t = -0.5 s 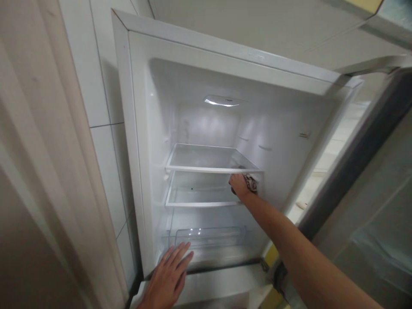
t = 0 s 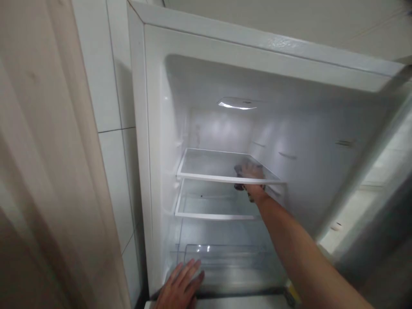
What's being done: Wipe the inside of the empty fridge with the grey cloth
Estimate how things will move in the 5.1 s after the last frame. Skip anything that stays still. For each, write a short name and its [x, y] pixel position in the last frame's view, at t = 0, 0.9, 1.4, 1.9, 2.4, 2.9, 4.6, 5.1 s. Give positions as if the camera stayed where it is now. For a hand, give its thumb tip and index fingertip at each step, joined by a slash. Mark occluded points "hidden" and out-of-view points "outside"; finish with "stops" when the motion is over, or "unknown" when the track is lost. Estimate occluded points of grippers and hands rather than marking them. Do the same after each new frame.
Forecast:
grey patterned cloth: [246, 179] [206, 169] [187, 187] [140, 265] [122, 80] [331, 66] [162, 299] [159, 304]
left hand: [189, 286]/[204, 273] [197, 289]/[202, 271] [185, 293]/[204, 273] [189, 297]/[200, 282] [184, 294]/[205, 279] [188, 290]/[205, 280] [173, 295]/[139, 285] outside/[156, 288]
right hand: [245, 171]/[243, 167] [207, 172]/[203, 165] [184, 182]/[186, 179] [142, 268]/[128, 271] [129, 84]/[95, 31] [374, 46]/[382, 8] [194, 276]/[194, 250] [214, 260]/[221, 249]

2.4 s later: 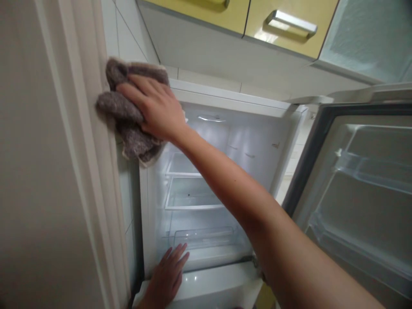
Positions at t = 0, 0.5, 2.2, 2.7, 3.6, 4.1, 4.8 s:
grey patterned cloth: [132, 113] [254, 104] [156, 272] [154, 277] [156, 297] [157, 291] [160, 282]
clear plastic fridge drawer: [203, 232] [203, 232] [203, 232] [201, 232] [206, 256] [215, 293] [212, 224]
left hand: [175, 269]/[191, 254] [178, 266]/[191, 255] [165, 268]/[137, 265] [158, 283]/[151, 266] [158, 298]/[155, 276] unknown
right hand: [136, 115]/[119, 90] [268, 98]/[269, 80] [182, 251]/[182, 232] [198, 241]/[204, 233] [195, 266]/[207, 260] outside/[243, 303] [206, 235]/[224, 233]

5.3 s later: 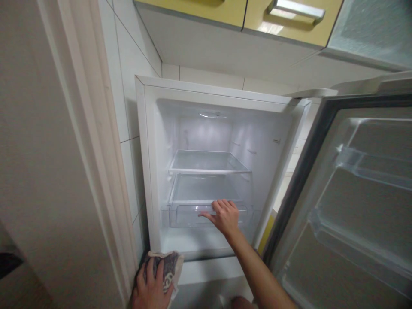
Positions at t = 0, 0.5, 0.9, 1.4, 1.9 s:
grey patterned cloth: [165, 270] [163, 271] [159, 263] [174, 261] [238, 259]
clear plastic fridge drawer: [207, 204] [205, 196] stops
left hand: [162, 280]/[161, 261] [163, 279]/[162, 260] [159, 269]/[160, 253] [179, 263]/[169, 250] [236, 266]/[233, 246]
right hand: [200, 211]/[214, 211] [200, 200]/[211, 200] [217, 236]/[217, 225] [237, 289]/[236, 269] [242, 295]/[233, 266]

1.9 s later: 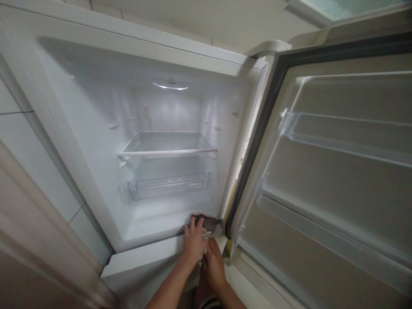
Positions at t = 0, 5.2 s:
grey patterned cloth: [205, 229] [223, 245]
left hand: [202, 235]/[201, 220] [232, 230]/[228, 229]

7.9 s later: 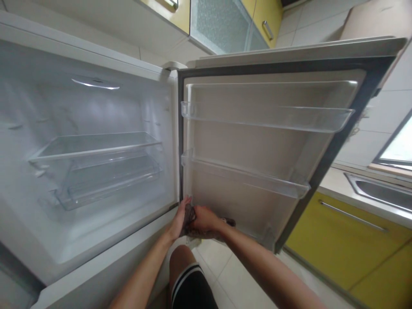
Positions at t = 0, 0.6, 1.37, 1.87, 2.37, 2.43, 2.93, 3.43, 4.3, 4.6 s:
grey patterned cloth: [192, 220] [239, 223] [218, 187] [252, 198] [334, 141] [287, 157] [215, 174] [271, 175] [270, 168] [215, 162]
fridge door with clear racks: hidden [246, 149] [243, 150] [237, 148] [247, 151] stops
right hand: [190, 228]/[190, 219] [255, 224]/[241, 207] [201, 192]/[196, 192] [246, 199]/[234, 194] [311, 155]/[324, 123] [280, 164]/[279, 145] [196, 170]/[200, 161] [257, 172]/[262, 171] [252, 162]/[241, 165] [205, 160]/[198, 161]

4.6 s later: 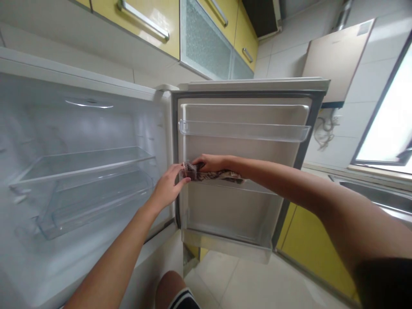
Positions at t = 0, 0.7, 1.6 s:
grey patterned cloth: [209, 174] hidden [302, 146]
fridge door with clear racks: [237, 163] [236, 164] [229, 158]
left hand: [189, 176]/[188, 170] [226, 185]/[225, 175] [238, 182]/[227, 183]

